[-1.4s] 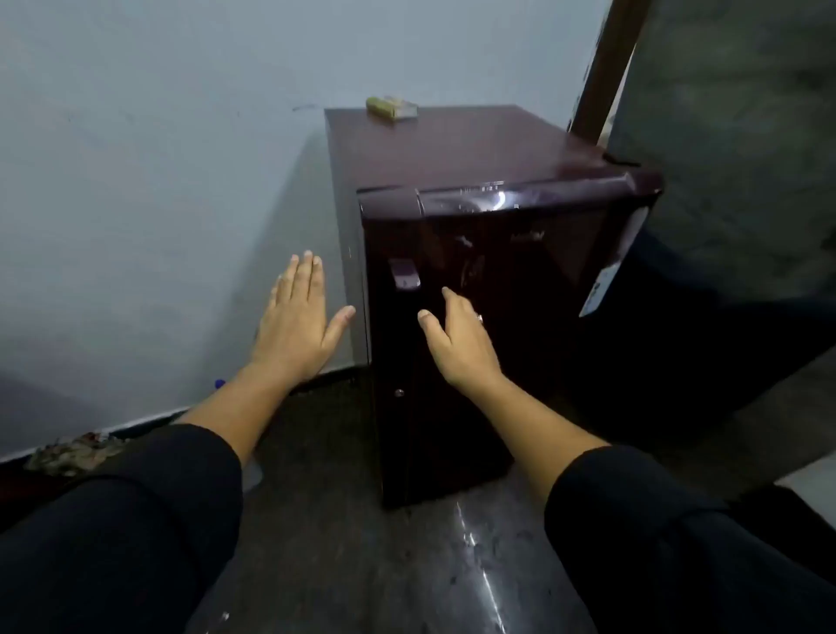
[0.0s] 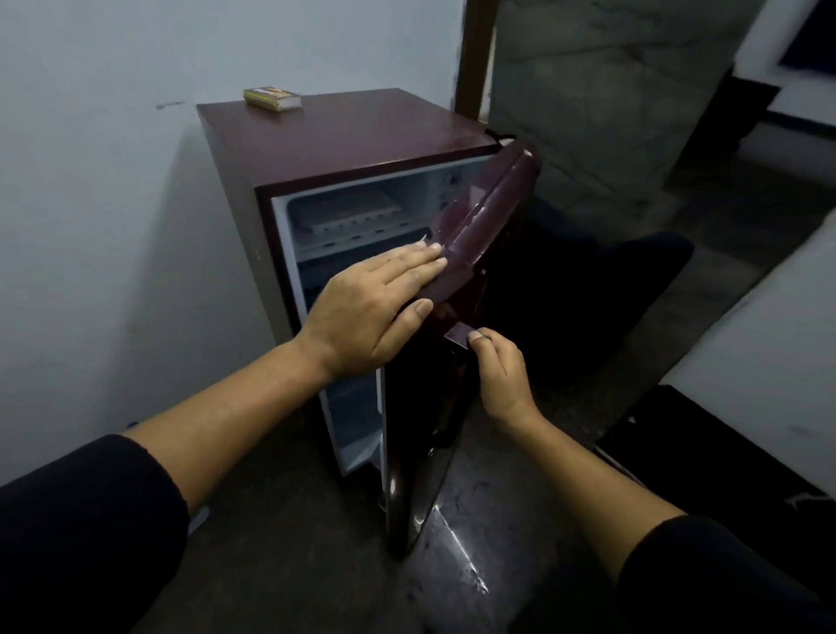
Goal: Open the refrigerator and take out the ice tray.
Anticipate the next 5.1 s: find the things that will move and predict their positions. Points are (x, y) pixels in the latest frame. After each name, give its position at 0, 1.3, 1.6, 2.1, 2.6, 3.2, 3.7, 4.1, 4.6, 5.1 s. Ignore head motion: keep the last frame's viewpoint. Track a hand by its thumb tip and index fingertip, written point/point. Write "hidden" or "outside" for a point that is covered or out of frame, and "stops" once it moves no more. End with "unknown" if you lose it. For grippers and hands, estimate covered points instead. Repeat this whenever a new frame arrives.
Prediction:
maroon refrigerator door: (451, 346) (564, 375) (569, 351) stops
white ice tray: (347, 210) (347, 210) (347, 210) (347, 210) (347, 210) (347, 210) (352, 209) (362, 215) (393, 248) (409, 321)
left hand: (425, 293)/(436, 255) (740, 353)/(732, 286) (695, 351)/(679, 284) (449, 314)/(433, 268) (360, 272)/(341, 239) (351, 230)/(322, 209) (336, 219)/(305, 209) (333, 215)/(312, 212) (346, 250)/(336, 248) (344, 330)/(359, 323)
right hand: (474, 330)/(469, 361) (797, 337)/(825, 282) (769, 350)/(786, 289) (515, 329)/(518, 296) (418, 268)/(420, 248) (394, 230)/(398, 215) (387, 208)/(390, 207) (410, 213)/(408, 215) (443, 255)/(431, 249) (473, 331)/(458, 329)

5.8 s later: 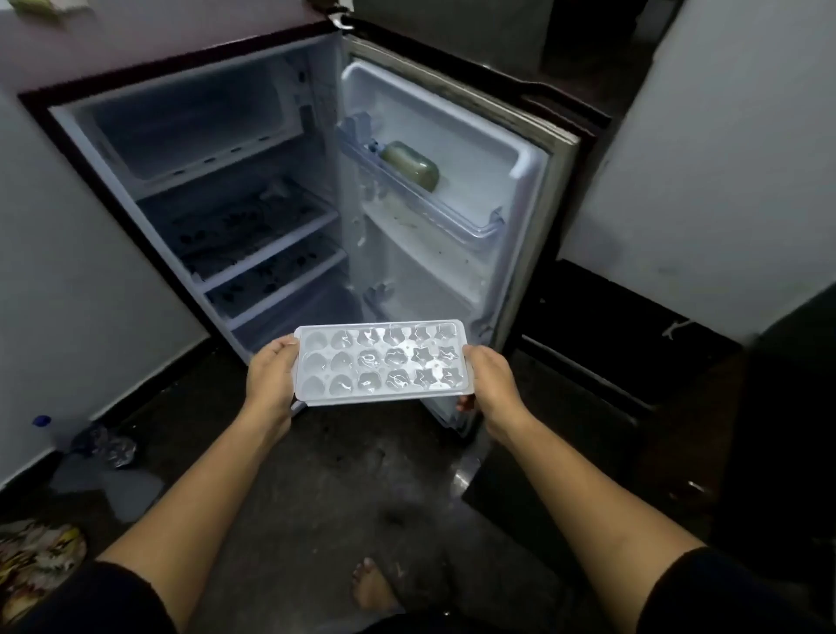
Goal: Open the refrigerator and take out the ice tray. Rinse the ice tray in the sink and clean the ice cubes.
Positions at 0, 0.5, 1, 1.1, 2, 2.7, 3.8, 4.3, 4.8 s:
white ice tray: (381, 361) (571, 424) (750, 404) (786, 389) outside outside outside outside outside
left hand: (299, 346)/(311, 345) (486, 388)/(499, 391) (656, 339)/(674, 347) (690, 318)/(709, 326) outside outside outside outside outside
right hand: (465, 352)/(457, 364) (685, 436)/(656, 447) outside/(827, 454) outside outside outside outside outside outside

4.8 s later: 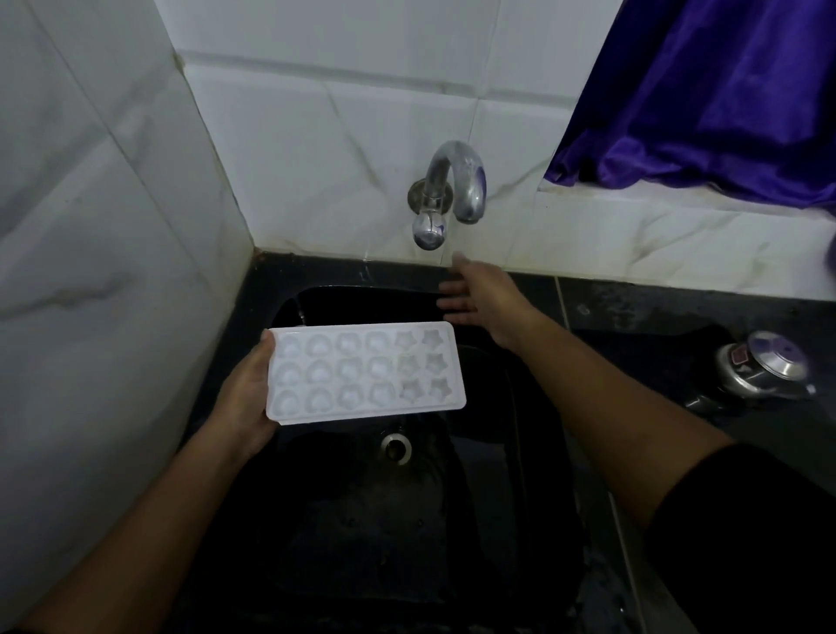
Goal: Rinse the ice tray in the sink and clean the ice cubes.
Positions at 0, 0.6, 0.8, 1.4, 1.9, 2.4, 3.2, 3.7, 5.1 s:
white ice tray: (364, 371) (374, 365) (375, 366) (383, 364) (428, 369) (484, 359) (412, 347) (368, 331) (392, 371)
left hand: (273, 330)/(313, 342) (286, 324)/(319, 339) (288, 326)/(320, 339) (297, 324)/(333, 335) (345, 321)/(382, 336) (398, 309)/(432, 327) (322, 308)/(358, 320) (272, 302)/(308, 312) (307, 338)/(334, 349)
right hand: (452, 256)/(448, 272) (422, 212)/(432, 229) (423, 210)/(435, 226) (466, 340)/(449, 345) (514, 357)/(497, 360) (568, 353)/(550, 354) (493, 329)/(478, 334) (449, 308)/(434, 313) (468, 339)/(454, 350)

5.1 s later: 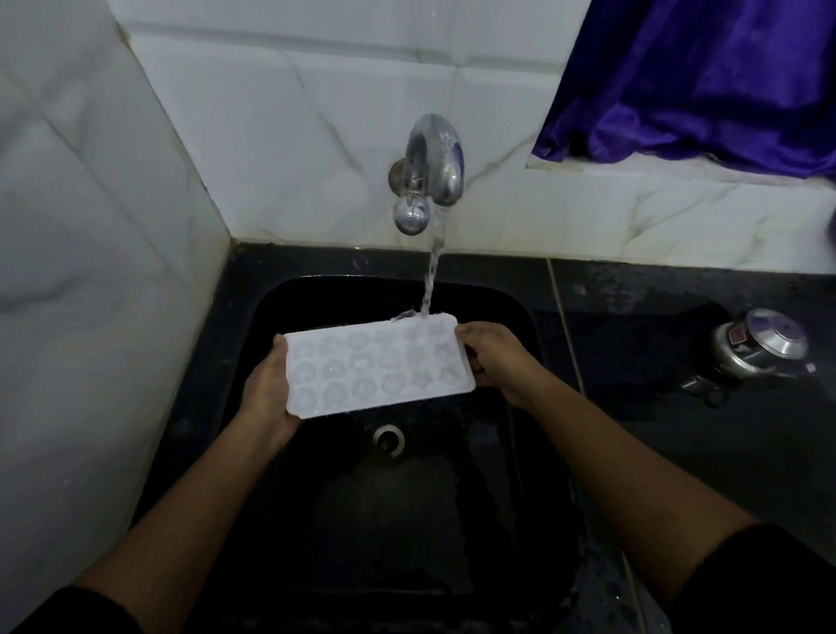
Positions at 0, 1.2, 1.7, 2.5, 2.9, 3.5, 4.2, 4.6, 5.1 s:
white ice tray: (378, 365) (363, 373) (377, 403) (379, 425) (377, 434) (377, 425) (367, 418) (381, 420) (380, 418)
left hand: (286, 334)/(317, 344) (266, 336)/(303, 349) (267, 365)/(311, 377) (259, 392)/(306, 402) (260, 394)/(306, 405) (260, 395)/(308, 401) (248, 390)/(297, 395) (267, 389)/(313, 383) (264, 386)/(314, 380)
right hand: (456, 329)/(443, 340) (448, 310)/(449, 314) (435, 392)/(438, 366) (424, 395)/(437, 387) (417, 393)/(450, 414) (415, 406)/(436, 386) (466, 371)/(455, 359) (479, 370)/(452, 384) (423, 417)/(429, 376)

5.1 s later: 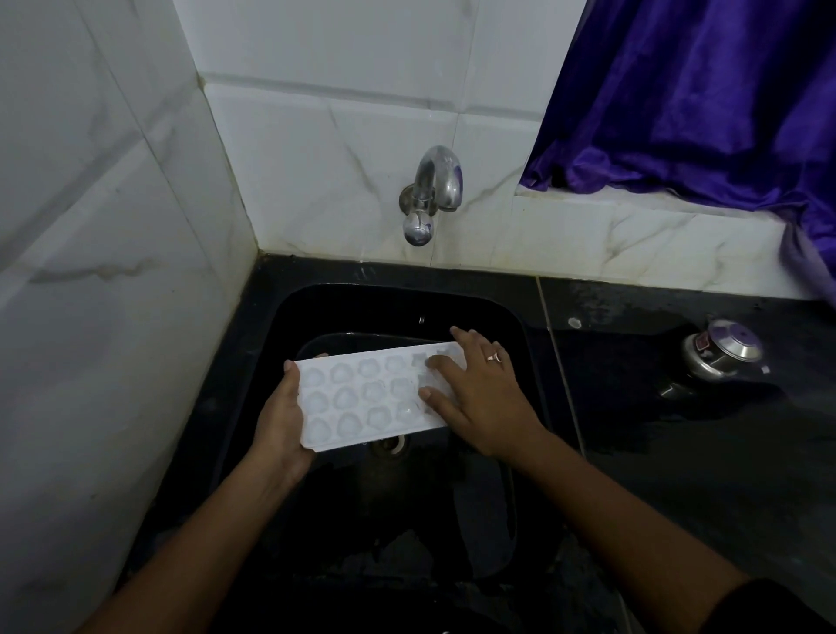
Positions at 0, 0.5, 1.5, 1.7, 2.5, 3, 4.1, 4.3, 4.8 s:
left hand: (290, 361)/(331, 361) (293, 362)/(334, 360) (287, 360)/(328, 358) (290, 357)/(331, 356) (291, 352)/(331, 350) (296, 350)/(333, 349) (302, 353)/(341, 352) stops
right hand: (425, 389)/(430, 361) (412, 386)/(419, 366) (405, 362)/(413, 362) (400, 364)/(412, 362) (413, 361)/(417, 357) (414, 352)/(418, 356) (391, 379)/(402, 357) stops

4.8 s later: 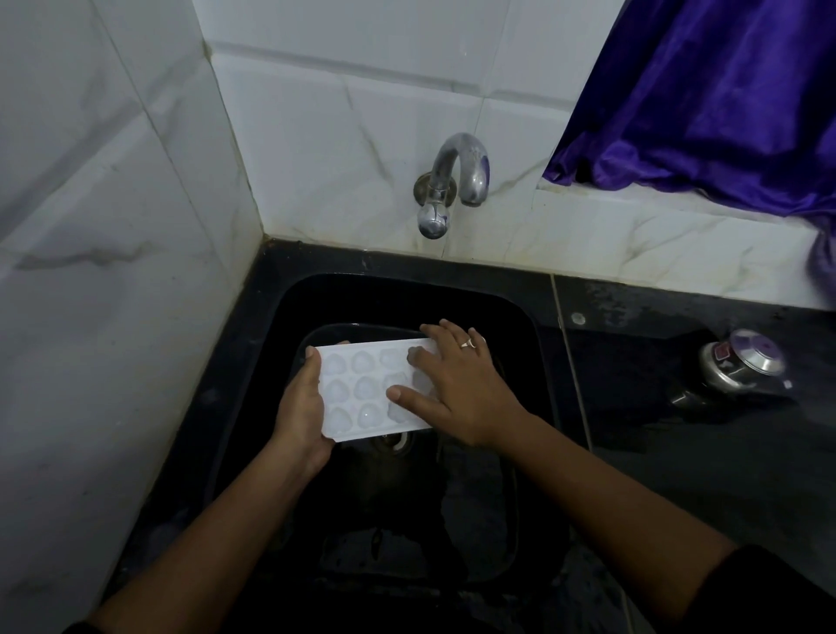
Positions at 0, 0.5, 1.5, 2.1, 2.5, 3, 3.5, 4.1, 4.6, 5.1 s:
white ice tray: (406, 388) (411, 389) (410, 389) (414, 388) (418, 385) (423, 390) stops
left hand: (313, 350)/(353, 352) (316, 347)/(355, 351) (320, 346)/(359, 350) (322, 347)/(360, 351) (325, 346)/(364, 356) stops
right hand: (400, 383)/(411, 363) (404, 377)/(413, 362) (411, 370)/(418, 362) (414, 374)/(420, 358) (400, 379)/(408, 356) (390, 380)/(399, 365) (398, 376)/(402, 359) stops

